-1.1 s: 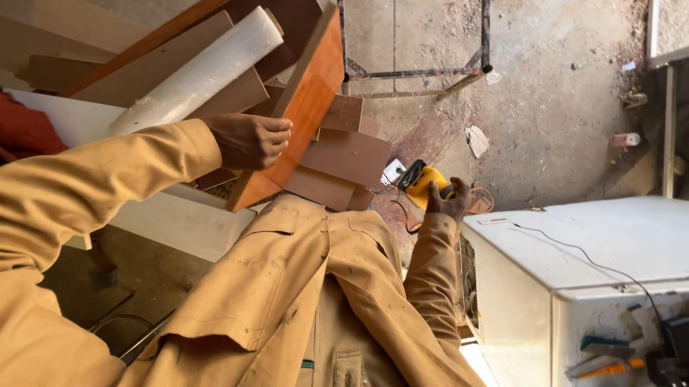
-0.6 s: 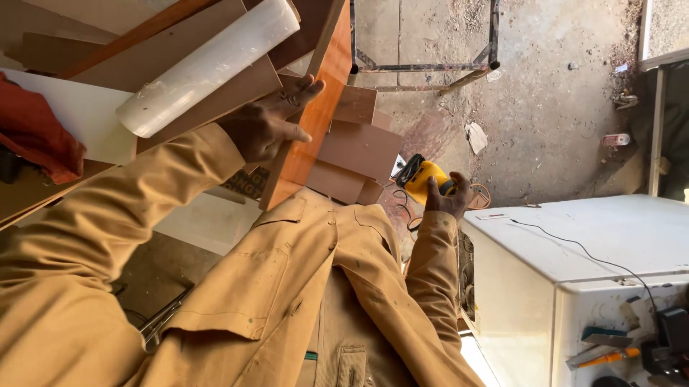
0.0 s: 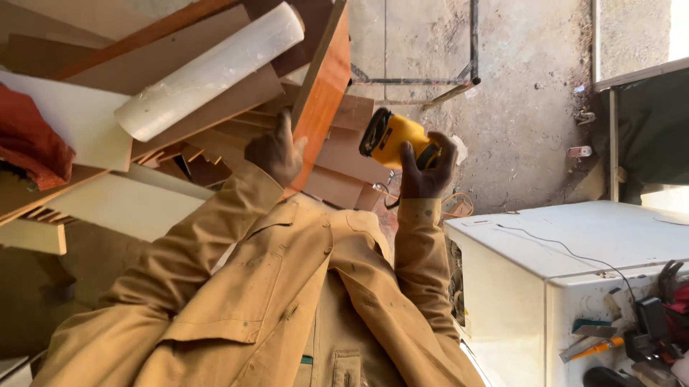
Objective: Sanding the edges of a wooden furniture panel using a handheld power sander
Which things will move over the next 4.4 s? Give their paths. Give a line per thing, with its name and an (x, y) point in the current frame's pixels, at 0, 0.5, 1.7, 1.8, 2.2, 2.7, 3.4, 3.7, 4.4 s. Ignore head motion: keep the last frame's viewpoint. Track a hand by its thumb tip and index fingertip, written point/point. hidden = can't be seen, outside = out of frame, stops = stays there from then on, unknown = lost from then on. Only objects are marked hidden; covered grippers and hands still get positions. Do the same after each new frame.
orange-brown wooden panel: (321, 95) (318, 114) (351, 97) (347, 100) (350, 97) (341, 97) (365, 100) (366, 101) (341, 131)
yellow and black power sander: (398, 141) (348, 112) (416, 63) (395, 79) (429, 51) (452, 42) (440, 168) (433, 176) (438, 175)
left hand: (312, 143)/(289, 102) (312, 141)/(303, 128) (322, 137)/(314, 119) (322, 136)/(314, 117) (318, 133)/(308, 110) (311, 121)/(303, 91) (396, 58)/(371, 63) (405, 58)/(381, 61) (361, 57)/(360, 56)
right hand: (403, 143)/(431, 133) (355, 113)/(383, 97) (421, 64)/(448, 46) (404, 78)/(428, 60) (433, 54)/(459, 29) (460, 40)/(485, 31) (447, 168)/(465, 163) (441, 176)/(459, 172) (445, 175)/(465, 167)

